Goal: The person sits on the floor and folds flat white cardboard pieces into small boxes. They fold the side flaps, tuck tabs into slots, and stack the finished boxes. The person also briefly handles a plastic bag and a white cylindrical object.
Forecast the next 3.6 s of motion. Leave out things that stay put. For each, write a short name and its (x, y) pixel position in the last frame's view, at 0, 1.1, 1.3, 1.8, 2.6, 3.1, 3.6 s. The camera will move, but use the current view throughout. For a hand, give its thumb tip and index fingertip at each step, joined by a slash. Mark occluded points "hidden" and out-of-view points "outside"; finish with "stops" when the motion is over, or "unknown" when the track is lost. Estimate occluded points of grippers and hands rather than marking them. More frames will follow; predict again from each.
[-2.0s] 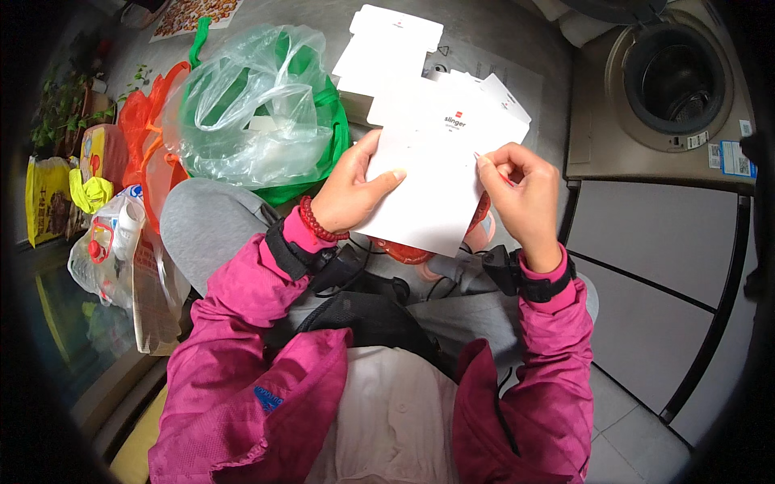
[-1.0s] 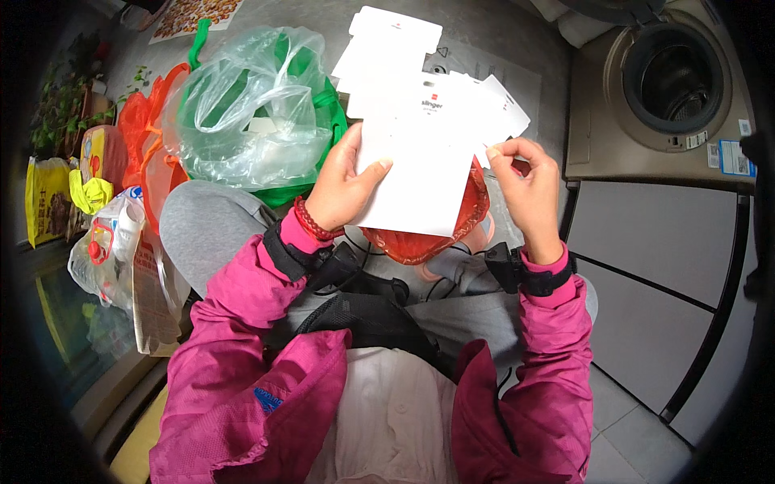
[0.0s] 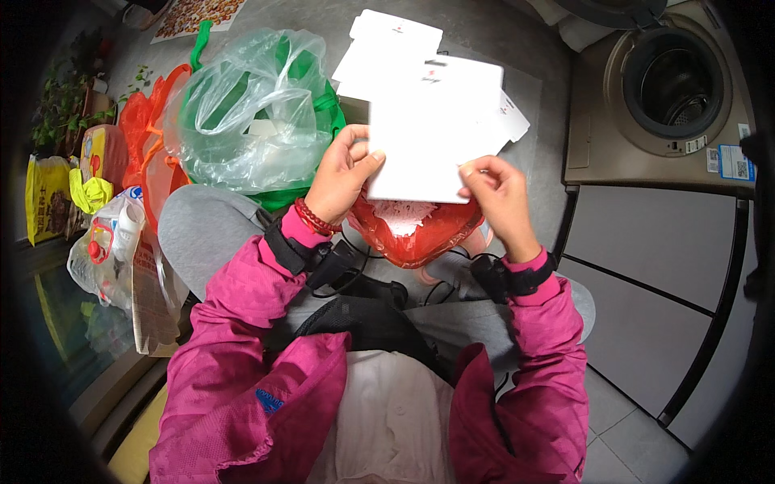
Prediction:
bunch of white die-cut cards: (512, 119) (478, 121) (475, 125) (478, 124) (532, 113) (505, 148) (490, 129)
left hand: (382, 156)/(380, 133) (449, 111)/(445, 105) (449, 116)/(426, 109) (415, 116)/(401, 122) (448, 89)/(430, 86) (421, 111)/(410, 108) (411, 120)/(415, 114)
right hand: (467, 169)/(465, 171) (492, 144)/(491, 147) (487, 138)/(485, 139) (483, 144)/(482, 146) (545, 134)/(543, 136) (515, 168)/(516, 171) (493, 151)/(491, 154)

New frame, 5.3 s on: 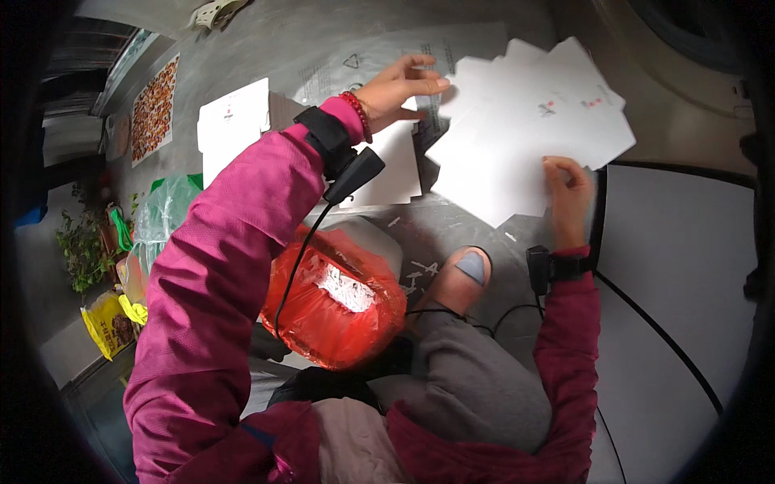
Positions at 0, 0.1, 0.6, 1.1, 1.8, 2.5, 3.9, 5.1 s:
bunch of white die-cut cards: (527, 127) (549, 117) (506, 153) (502, 146) (515, 146) (503, 165) (498, 177) hidden
left hand: (448, 83)/(432, 63) (473, 119)/(459, 90) (456, 146)/(468, 125) (461, 143)/(458, 106) (480, 116)/(476, 118) (467, 129)/(467, 122) (463, 125)/(468, 141) outside/(133, 463)
right hand: (544, 164)/(541, 161) (559, 162)/(557, 158) (513, 181)/(512, 176) (509, 184)/(511, 179) (538, 165)/(539, 161) (555, 169)/(547, 156) (496, 194)/(507, 174) unknown

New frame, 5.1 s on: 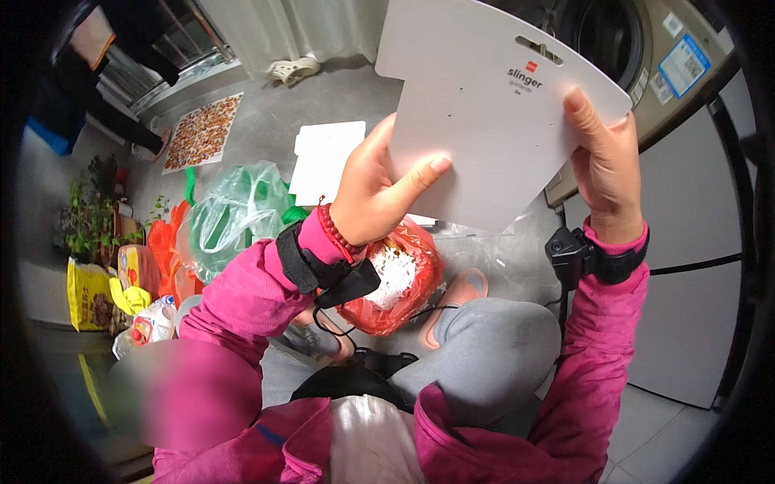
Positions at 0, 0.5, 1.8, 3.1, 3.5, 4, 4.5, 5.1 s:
bunch of white die-cut cards: (490, 109) (231, 22) (441, 125) (408, 180) stops
clear plastic bag: (236, 215) (236, 215) (236, 215) (267, 235) (280, 235) (264, 238) (245, 228) (275, 233)
left hand: (448, 165)/(442, 115) (157, 167)/(155, 90) (285, 185)/(281, 158) (243, 243)/(242, 242) (275, 252)/(273, 246) (233, 192)/(231, 172) (200, 175)/(203, 163) (242, 235)/(244, 233)
right hand: (570, 94)/(547, 74) (409, 139)/(399, 114) (477, 158)/(477, 166) (456, 183)/(459, 190) (444, 174)/(449, 180) (323, 226)/(324, 223) (265, 307)/(266, 292) (282, 316)/(289, 314)

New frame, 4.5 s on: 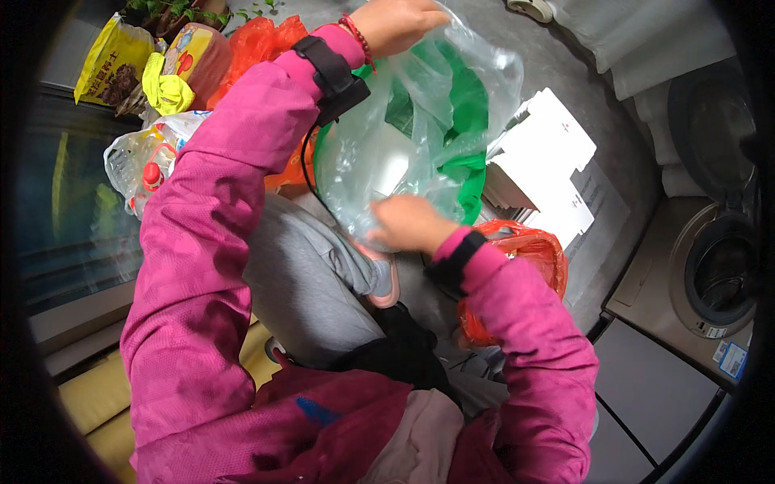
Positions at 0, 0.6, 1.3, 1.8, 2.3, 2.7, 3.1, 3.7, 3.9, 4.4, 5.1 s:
stack of white die-cut cards: hidden hidden hidden hidden (404, 162) (441, 118) (633, 268) (596, 225) (569, 242) (548, 230) (536, 223)
clear plastic bag: (412, 127) (417, 143) (425, 157) (421, 152) (424, 138) (413, 136) stops
bin lined with a red bag: (527, 260) (527, 260) (527, 260) (527, 260) (527, 260) (527, 260) (527, 260) (506, 287) (504, 284) (496, 285) (501, 292)
left hand: (430, 31)/(450, 23) (382, 118)/(382, 114) (375, 163)/(381, 156) (381, 150)/(394, 142) (363, 153)/(382, 145) (372, 97)/(416, 37) (573, 239)/(559, 169) (468, 254)/(477, 230) (466, 241)/(475, 224) (447, 242)/(454, 224) (481, 241)/(489, 208)
right hand: (372, 235)/(381, 216) (379, 252)/(384, 250) (384, 232)/(389, 232) (396, 239)/(399, 235) (418, 248)/(416, 229) (526, 276)/(523, 253) (615, 279)/(602, 255) (618, 234)/(609, 225) (596, 233)/(587, 223) (571, 221)/(562, 217) (564, 212)/(552, 212)

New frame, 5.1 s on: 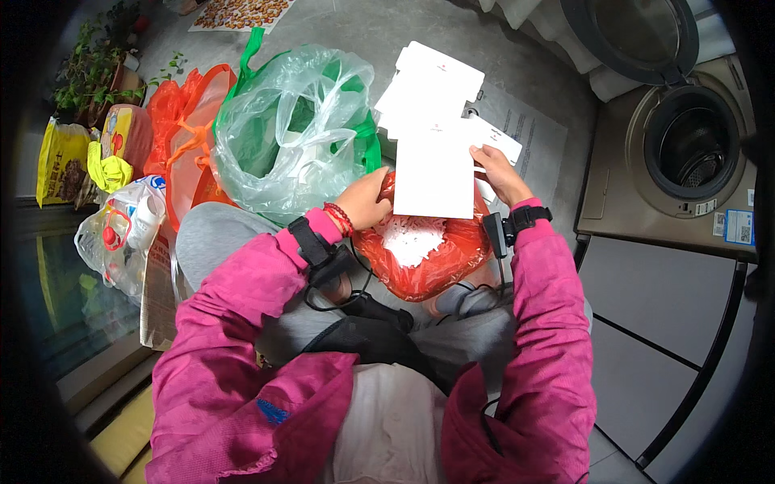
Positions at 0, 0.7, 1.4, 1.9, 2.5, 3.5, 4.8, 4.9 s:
white die-cut card: hidden hidden (450, 180) (434, 234) (418, 230) (436, 260) (434, 253) (434, 250)
bin lined with a red bag: (421, 242) (383, 201) stops
left hand: (388, 201)/(389, 169) (410, 187)/(412, 160) (414, 190)/(417, 178) (405, 231)/(404, 221) (394, 227)/(392, 217) (424, 246)/(422, 240) (421, 245)/(425, 227) (420, 243)/(425, 220)
right hand: (471, 146)/(463, 152) (453, 172)/(464, 173) (499, 191)/(503, 182) (484, 228)/(487, 221) (489, 230)/(483, 230) (451, 240)/(456, 244) (488, 226)/(491, 228) (489, 232)/(491, 236)

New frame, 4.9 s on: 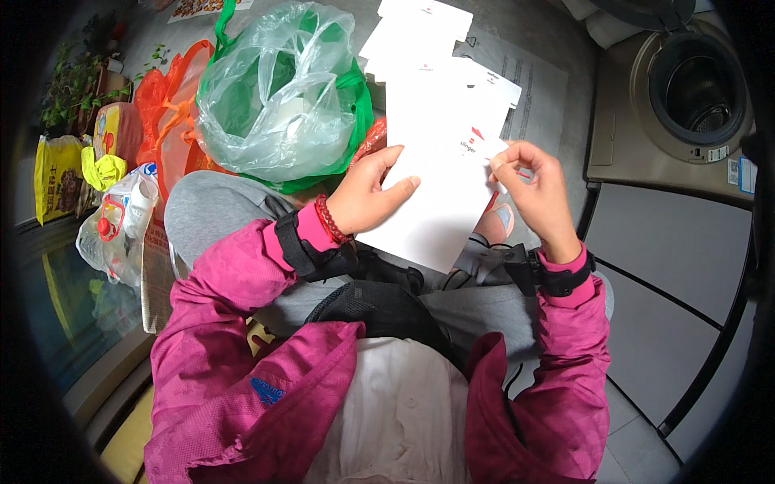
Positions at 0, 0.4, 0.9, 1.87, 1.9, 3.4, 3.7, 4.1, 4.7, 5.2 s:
white die-cut card: (434, 191) (431, 191) (437, 181) (439, 186) (439, 186) (431, 172) (421, 160) (534, 101) (499, 90) (499, 90)
left hand: (417, 183)/(422, 159) (423, 186)/(426, 164) (416, 176)/(403, 146) (420, 185)/(415, 134) (420, 186)/(415, 135) (409, 166)/(395, 129) (399, 149)/(386, 122) (397, 144)/(393, 147) (402, 141)/(404, 118) (395, 138)/(395, 114)
right hand: (493, 166)/(496, 172) (486, 176)/(491, 176) (481, 179)/(487, 183) (478, 180)/(486, 186) (478, 179)/(486, 185) (470, 178)/(469, 181) (466, 198)/(465, 200) (549, 121)/(549, 126) (455, 125)/(458, 131) (460, 123)/(461, 127)

